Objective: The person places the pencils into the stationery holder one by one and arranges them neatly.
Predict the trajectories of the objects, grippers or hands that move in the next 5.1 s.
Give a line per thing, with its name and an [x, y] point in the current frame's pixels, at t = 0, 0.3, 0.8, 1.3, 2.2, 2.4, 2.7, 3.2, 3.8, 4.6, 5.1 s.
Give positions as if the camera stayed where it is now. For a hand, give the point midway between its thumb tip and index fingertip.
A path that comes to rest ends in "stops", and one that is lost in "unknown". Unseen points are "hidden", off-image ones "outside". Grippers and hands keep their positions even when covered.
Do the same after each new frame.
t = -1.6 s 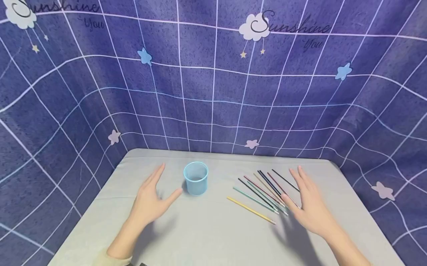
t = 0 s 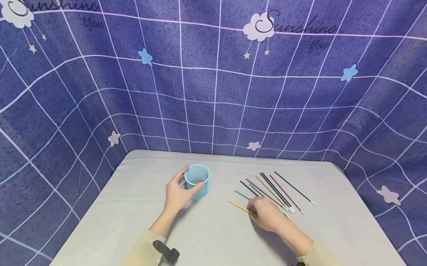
yellow pencil: [252, 214] [252, 211] [251, 178] [228, 145] [193, 163] [194, 165] [191, 168] stops
right hand: [245, 214] [246, 210] [244, 178] [224, 147] [189, 163] [190, 165] [187, 168] [187, 172] [204, 158] [247, 171] [246, 187]

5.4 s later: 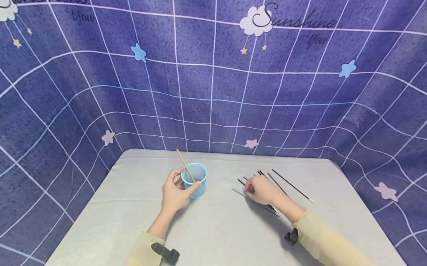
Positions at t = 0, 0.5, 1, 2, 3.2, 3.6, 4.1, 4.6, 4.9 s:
teal pencil: [256, 202] [255, 200] [256, 189] [233, 149] [197, 161] [194, 166] [191, 168] stops
right hand: [242, 191] [243, 195] [243, 182] [226, 143] [193, 154] [189, 161] [186, 163] [184, 162] [190, 157]

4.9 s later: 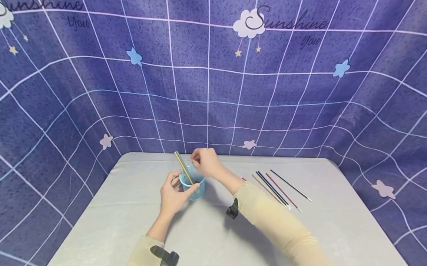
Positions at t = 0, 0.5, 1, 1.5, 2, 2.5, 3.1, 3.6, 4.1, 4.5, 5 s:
black pencil: [257, 197] [257, 197] [257, 197] [257, 197] [257, 197] [257, 197] [256, 195] [248, 172] [225, 148] [206, 147] [194, 163]
right hand: [188, 159] [213, 149] [234, 149] [247, 164] [249, 184] [249, 194] [249, 193] [241, 168] [220, 150] [202, 149] [190, 162]

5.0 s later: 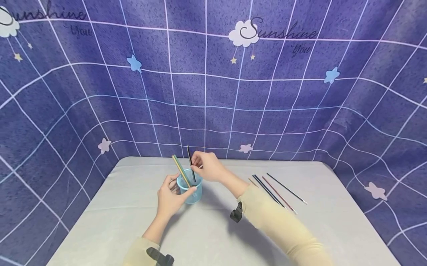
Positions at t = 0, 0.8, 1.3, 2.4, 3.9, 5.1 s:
black pencil: [191, 166] [186, 171] stops
green pencil: [260, 201] [260, 201] [260, 201] [260, 201] [257, 198] [209, 151]
right hand: [188, 165] [183, 171] [182, 172] [226, 157] [250, 193] [209, 147]

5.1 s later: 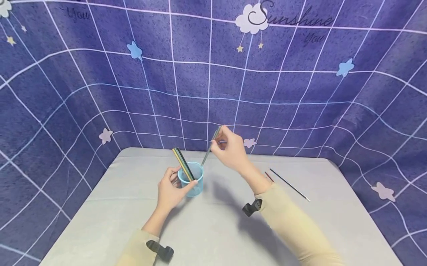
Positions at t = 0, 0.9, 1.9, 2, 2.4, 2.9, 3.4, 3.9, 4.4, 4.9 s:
green pencil: [211, 146] [192, 164] [188, 165] stops
red pencil: [253, 190] [253, 190] [253, 190] [253, 190] [253, 190] [253, 190] [253, 190] [260, 189] [230, 149] [200, 147]
right hand: [211, 141] [187, 159] [183, 162] [185, 161] [208, 151] [243, 162] [251, 184] [248, 181] [225, 148] [197, 145]

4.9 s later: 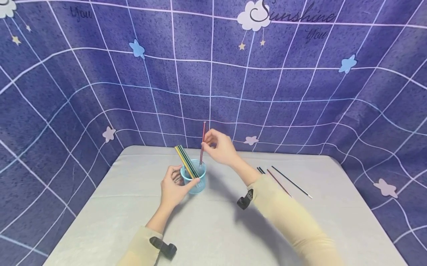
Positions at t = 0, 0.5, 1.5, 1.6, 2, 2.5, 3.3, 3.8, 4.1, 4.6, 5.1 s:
red pencil: [203, 144] [195, 159] [191, 162] stops
orange pencil: [269, 187] [269, 187] [269, 187] [269, 187] [269, 187] [269, 187] [270, 187] [267, 181] [257, 173] [231, 140] [206, 144]
right hand: [199, 143] [192, 156] [200, 150] [206, 149] [238, 152] [255, 167] [263, 184] [256, 175] [248, 164] [226, 139] [204, 140]

